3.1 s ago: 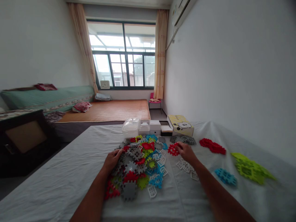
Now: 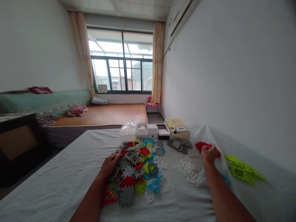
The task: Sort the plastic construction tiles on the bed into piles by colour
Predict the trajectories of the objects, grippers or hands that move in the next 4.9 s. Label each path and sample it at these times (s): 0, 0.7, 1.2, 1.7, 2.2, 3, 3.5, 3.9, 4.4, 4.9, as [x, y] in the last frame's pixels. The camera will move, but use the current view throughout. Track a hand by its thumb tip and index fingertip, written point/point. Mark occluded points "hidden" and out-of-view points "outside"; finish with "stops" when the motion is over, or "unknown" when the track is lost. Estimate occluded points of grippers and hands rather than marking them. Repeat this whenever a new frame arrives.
small red gear tile: [144, 151] [143, 152] [173, 139] hidden hidden hidden hidden hidden hidden hidden
right hand: [205, 144]/[209, 141] [145, 157]/[144, 155] [178, 139]/[178, 137] [191, 143]/[190, 140] [164, 169]/[161, 163] [163, 167]/[162, 165] [168, 161]/[167, 162] [165, 159]/[159, 156] [167, 155]/[163, 154] [163, 161]/[161, 157]

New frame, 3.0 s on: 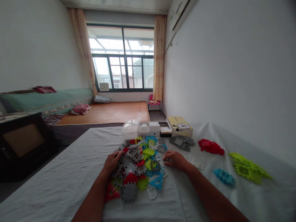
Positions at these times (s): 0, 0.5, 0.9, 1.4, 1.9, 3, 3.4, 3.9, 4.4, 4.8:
grey toothed tile: [161, 149] [161, 149] [161, 149] [161, 149] [161, 149] [162, 151] [181, 140] hidden hidden hidden
right hand: [165, 164]/[164, 162] [170, 158]/[168, 159] [166, 157]/[161, 153] [168, 152]/[165, 151] [164, 158]/[163, 155] [165, 155]/[160, 151] [186, 138]/[185, 137] [167, 151]/[163, 148] [168, 155]/[163, 152] [176, 154]/[174, 154]

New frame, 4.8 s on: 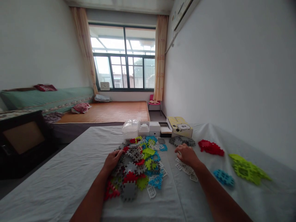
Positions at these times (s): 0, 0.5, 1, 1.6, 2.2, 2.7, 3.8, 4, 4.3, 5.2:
white lattice tile: [161, 165] [162, 163] [181, 156] hidden hidden hidden hidden hidden hidden hidden
white square lattice tile: [163, 172] [163, 172] [163, 172] [164, 168] [178, 160] hidden hidden hidden hidden hidden
small blue gear tile: [164, 148] [164, 148] [164, 148] [164, 148] [164, 148] [164, 148] [164, 148] [164, 148] [162, 149] [175, 148]
right hand: [176, 154]/[174, 154] [163, 166]/[162, 165] [183, 155]/[182, 158] [164, 175]/[162, 166] [178, 160]/[180, 161] [175, 149]/[177, 151] [192, 142]/[192, 141] [183, 142]/[183, 140] [163, 156]/[161, 148] [177, 144]/[175, 143]

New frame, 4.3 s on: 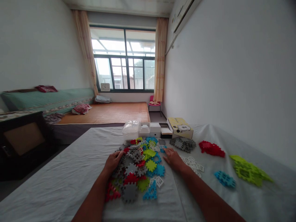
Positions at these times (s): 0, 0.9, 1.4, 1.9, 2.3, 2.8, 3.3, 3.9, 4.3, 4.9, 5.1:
small blue gear tile: [163, 150] [176, 149] [219, 171] hidden hidden hidden hidden hidden hidden hidden hidden
blue square toothed tile: [160, 170] [160, 170] [160, 170] [160, 170] [161, 169] [164, 165] [174, 162] [195, 161] [203, 167] [216, 175] [216, 175]
small white square tile: hidden hidden hidden hidden hidden hidden [167, 177] [167, 177] [167, 177] [167, 179] [176, 166]
left hand: [124, 152]/[126, 154] [124, 152]/[126, 154] [124, 152]/[126, 154] [124, 153]/[126, 155] [124, 152]/[126, 155] [124, 152]/[126, 154] [124, 152]/[126, 155] [124, 152]/[126, 155] [122, 150]/[124, 151] [111, 148]/[114, 147] [116, 148]/[119, 148]
right hand: [164, 157]/[162, 149] [178, 145]/[176, 144] [219, 164]/[218, 166] [161, 176]/[159, 167] [161, 175]/[160, 164] [164, 162]/[165, 161] [171, 155]/[172, 156] [194, 155]/[195, 157] [201, 163]/[200, 162] [171, 179]/[171, 175] [177, 164]/[178, 165]

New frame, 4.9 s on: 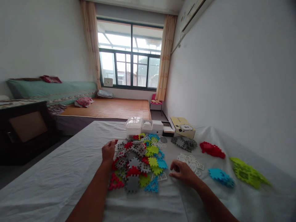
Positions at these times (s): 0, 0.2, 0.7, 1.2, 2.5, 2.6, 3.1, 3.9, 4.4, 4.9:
small white square tile: [173, 172] [181, 161] hidden hidden hidden hidden hidden hidden hidden hidden
blue toothed tile: [162, 165] [162, 165] [162, 165] [165, 168] [230, 169] [233, 179] hidden hidden hidden hidden
left hand: [115, 141]/[118, 140] [120, 141]/[122, 141] [122, 142]/[124, 142] [121, 141]/[123, 142] [106, 159]/[108, 154] [106, 159]/[108, 154] [109, 160]/[111, 155] [111, 162]/[114, 157] [111, 164]/[115, 159] [111, 164]/[115, 160]
right hand: [172, 174]/[172, 171] [179, 161]/[180, 162] [161, 171]/[157, 163] [166, 169]/[159, 166] [230, 165]/[227, 162] [240, 174]/[236, 173] [209, 168]/[201, 161] [209, 171]/[208, 162] [195, 173]/[191, 161] [161, 175]/[158, 167]

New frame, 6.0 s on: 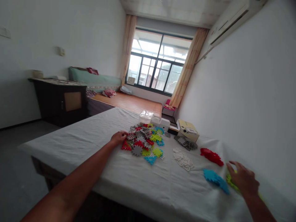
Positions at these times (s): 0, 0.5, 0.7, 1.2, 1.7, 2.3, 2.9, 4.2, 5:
lime green toothed tile: [157, 152] [157, 151] [159, 144] hidden hidden hidden hidden hidden hidden
blue open-centred tile: hidden hidden [157, 152] [157, 152] [157, 152] [161, 151] [212, 170] hidden hidden
blue triangular tile: [151, 159] [151, 159] [151, 159] [151, 159] [151, 159] [151, 159] [151, 159] [203, 172] hidden
right hand: [224, 164]/[223, 161] [156, 156]/[154, 148] [160, 148]/[160, 142] unknown

